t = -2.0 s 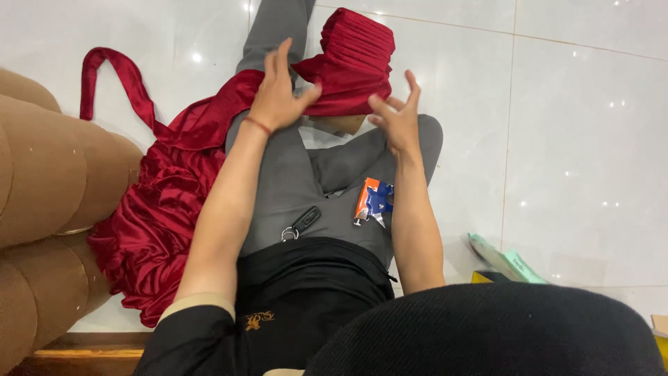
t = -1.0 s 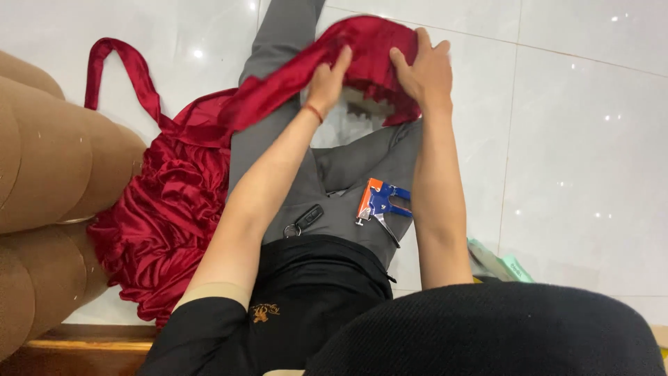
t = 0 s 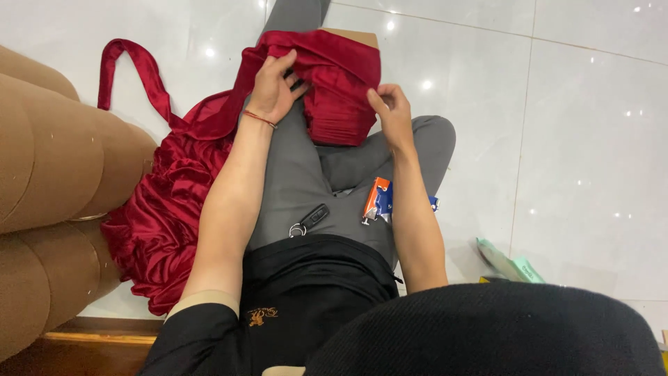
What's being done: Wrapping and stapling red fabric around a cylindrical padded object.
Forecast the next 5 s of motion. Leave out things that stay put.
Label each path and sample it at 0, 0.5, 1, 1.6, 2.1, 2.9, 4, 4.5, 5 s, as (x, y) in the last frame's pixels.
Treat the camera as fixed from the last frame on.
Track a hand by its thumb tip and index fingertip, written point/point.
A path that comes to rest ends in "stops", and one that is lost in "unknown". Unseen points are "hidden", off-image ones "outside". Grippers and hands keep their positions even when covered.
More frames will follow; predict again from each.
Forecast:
right hand: (370, 94)/(374, 92) (366, 105)/(381, 62) (359, 101)/(378, 83) (393, 93)/(410, 65) (384, 107)/(387, 89) (380, 99)/(384, 105) (384, 105)/(387, 96) (392, 99)/(390, 90) (386, 99)/(388, 91)

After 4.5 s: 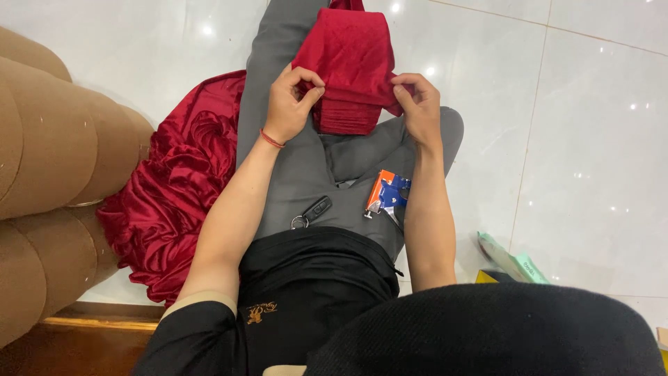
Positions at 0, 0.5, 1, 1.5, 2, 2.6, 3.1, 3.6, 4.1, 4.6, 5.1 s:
cardboard cylinder wrapped in red fabric: (352, 71) (352, 69) (352, 69) (353, 68) (351, 68) (351, 66) (352, 64) (354, 63) (358, 58) stops
left hand: (320, 90)/(321, 86) (320, 90)/(322, 81) (321, 90)/(319, 84) (322, 95)/(320, 86) (317, 88)/(318, 90) (316, 76)/(316, 79) (316, 72)/(316, 67) (313, 75)/(321, 58) (319, 66)/(327, 39) (374, 91)/(325, 35) (363, 91)/(323, 33)
right hand: (396, 89)/(393, 80) (389, 89)/(392, 81) (380, 104)/(386, 92) (389, 92)/(392, 81) (383, 92)/(383, 92) (375, 88)/(367, 89) (379, 84)/(367, 84) (375, 84)/(368, 88) (378, 75)/(372, 81) (384, 71)/(379, 75) (382, 74)/(380, 77)

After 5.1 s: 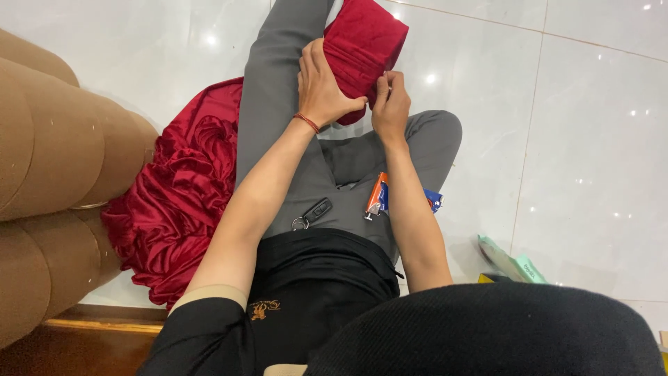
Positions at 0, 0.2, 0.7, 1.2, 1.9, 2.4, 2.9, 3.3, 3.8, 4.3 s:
orange and blue staple gun: (381, 195) (381, 195) (381, 195) (381, 195) (381, 195) (381, 195) (381, 195) (381, 195) (406, 191) (380, 113)
left hand: (364, 94)/(325, 36) (366, 95)/(326, 37) (324, 56)/(325, 47) (323, 59)/(321, 64) (323, 59)/(319, 52) (361, 84)/(324, 49) (374, 78)/(319, 38) (375, 73)/(325, 23) (369, 82)/(327, 22) (373, 88)/(328, 18)
right hand: (383, 77)/(381, 79) (385, 77)/(387, 77) (380, 75)/(383, 66) (386, 74)/(390, 70) (386, 74)/(387, 67) (384, 78)/(372, 71) (371, 83)/(376, 76) (376, 216)/(386, 176) (409, 208)/(411, 177) (372, 126)/(378, 104)

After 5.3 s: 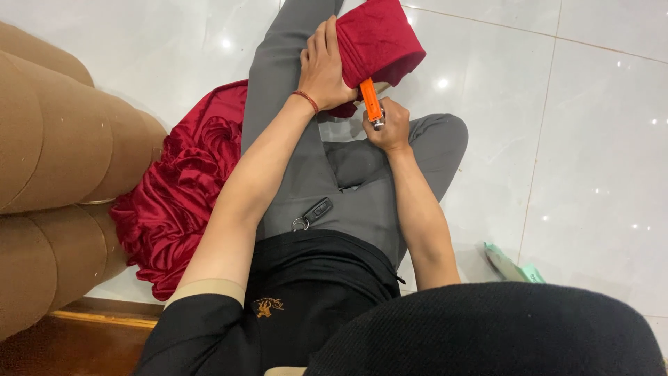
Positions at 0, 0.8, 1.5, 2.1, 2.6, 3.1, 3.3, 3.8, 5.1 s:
cardboard cylinder wrapped in red fabric: (374, 52) (377, 55) (377, 65) (374, 66) (381, 64) (382, 63) (379, 61) (375, 63) (372, 70)
orange and blue staple gun: (373, 102) (414, 124) (418, 171) (425, 78) (420, 106) (412, 105) (405, 183) (382, 201) (382, 201)
left hand: (377, 88)/(332, 18) (359, 96)/(335, 22) (376, 106)/(348, 67) (363, 110)/(341, 62) (375, 106)/(339, 42) (379, 105)/(344, 44) (378, 104)/(344, 44) (381, 109)/(361, 57) (338, 63)/(342, 65)
right hand: (366, 114)/(374, 114) (405, 152)/(417, 126) (405, 191)/(426, 173) (397, 88)/(404, 84) (391, 104)/(413, 88) (390, 118)/(410, 107) (392, 198)/(413, 175) (389, 92)/(396, 85) (396, 97)/(397, 94)

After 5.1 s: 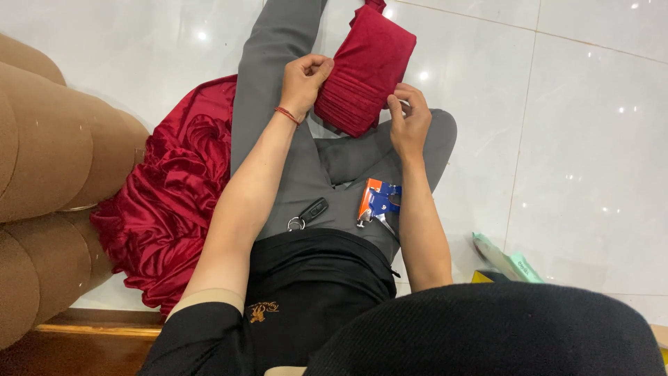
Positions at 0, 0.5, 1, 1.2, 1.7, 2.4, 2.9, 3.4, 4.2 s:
orange and blue staple gun: (379, 202) (379, 202) (379, 202) (379, 202) (379, 202) (379, 202) (379, 202) (379, 202) (406, 174)
left hand: (331, 64)/(335, 65) (334, 70)/(338, 59) (331, 71)/(335, 73) (330, 68)/(332, 72) (333, 68)/(336, 67) (332, 69)/(339, 64) (372, 103)/(328, 41) (362, 91)/(324, 34) (367, 103)/(332, 41)
right hand: (389, 97)/(390, 95) (398, 99)/(402, 89) (399, 98)/(398, 95) (398, 101)/(391, 100) (396, 96)/(387, 92) (394, 95)/(385, 97) (373, 88)/(377, 88) (375, 109)/(378, 99) (397, 186)/(409, 165)

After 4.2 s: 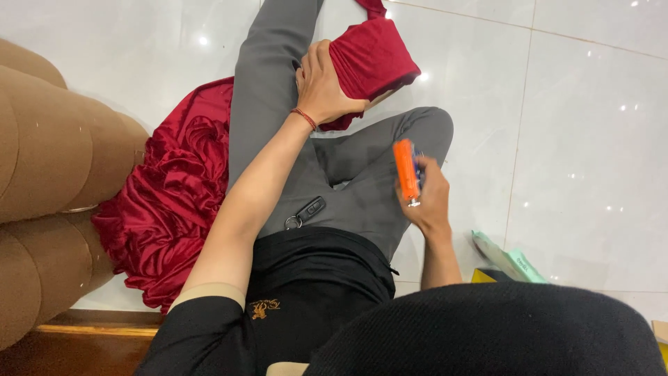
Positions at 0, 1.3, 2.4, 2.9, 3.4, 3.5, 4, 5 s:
cardboard cylinder wrapped in red fabric: (366, 67) (364, 60) (365, 55) stops
orange and blue staple gun: (409, 170) (371, 111) (377, 100) (424, 105) (442, 104) (443, 107) (423, 115) (384, 112)
left hand: (368, 101)/(332, 41) (363, 97)/(318, 42) (358, 93)/(320, 39) (355, 89)/(320, 36) (355, 91)/(320, 35) (355, 91)/(320, 35) (356, 93)/(321, 36) (348, 89)/(316, 29)
right hand: (400, 183)/(412, 161) (364, 119)/(370, 119) (363, 112)/(368, 112) (424, 141)/(417, 97) (444, 134)/(435, 99) (443, 135)/(437, 101) (421, 145)/(419, 120) (383, 121)/(386, 103)

